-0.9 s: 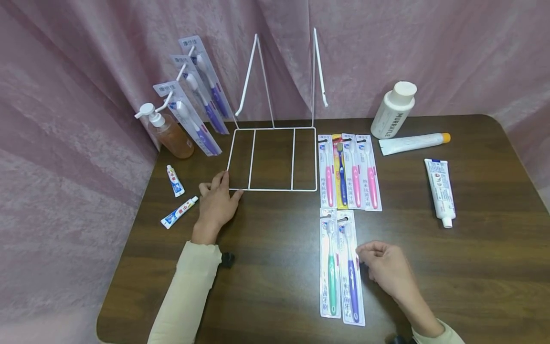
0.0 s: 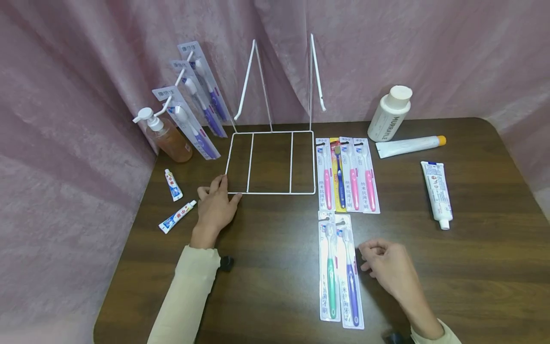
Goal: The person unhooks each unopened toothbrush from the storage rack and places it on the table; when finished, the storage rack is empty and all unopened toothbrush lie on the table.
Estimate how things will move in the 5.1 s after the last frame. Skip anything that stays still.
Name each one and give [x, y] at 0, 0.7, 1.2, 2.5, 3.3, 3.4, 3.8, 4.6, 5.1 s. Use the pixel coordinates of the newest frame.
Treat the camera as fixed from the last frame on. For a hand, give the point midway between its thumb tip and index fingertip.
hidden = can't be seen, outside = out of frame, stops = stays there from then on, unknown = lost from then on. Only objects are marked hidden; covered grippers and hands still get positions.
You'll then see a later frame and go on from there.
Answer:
packaged purple toothbrush: [188, 124] [188, 124] [188, 124] [229, 151] [341, 239] [354, 245] [368, 258] [368, 270] [368, 271]
right hand: [356, 248] [253, 149] [201, 128] [231, 150] [339, 225] [351, 230] [365, 243] [368, 256] [369, 256]

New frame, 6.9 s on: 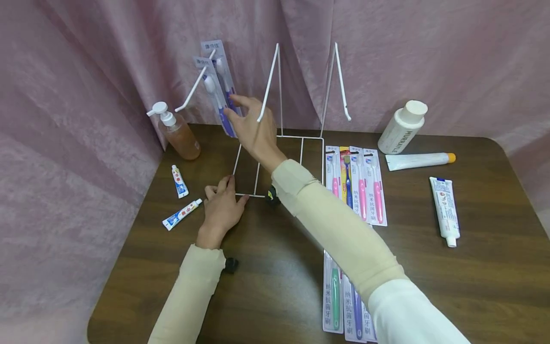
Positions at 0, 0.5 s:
right hand: [224, 104] [216, 93]

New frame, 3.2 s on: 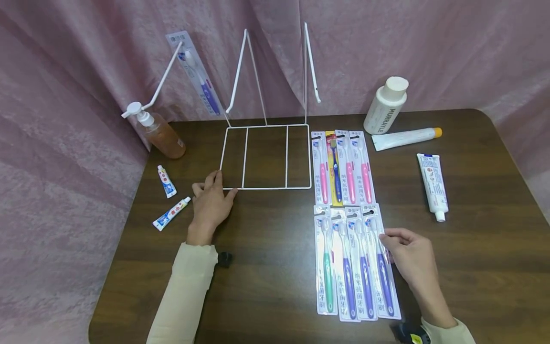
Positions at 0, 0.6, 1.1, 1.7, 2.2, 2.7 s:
packaged purple toothbrush: [381, 261] [380, 263] [379, 264] [370, 287] [370, 287] hidden
right hand: [378, 234] [382, 237] [382, 238] [342, 202] [249, 125] [213, 83]

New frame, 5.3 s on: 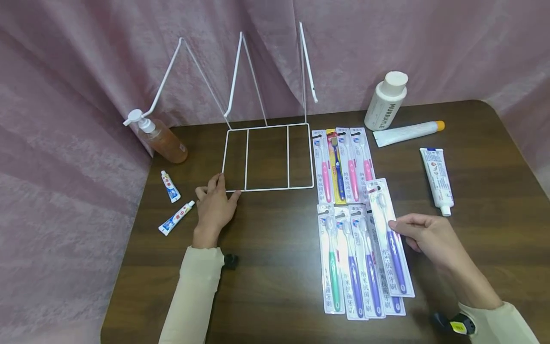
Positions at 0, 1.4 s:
packaged purple toothbrush: [390, 238] [404, 260]
right hand: [385, 225] [404, 245]

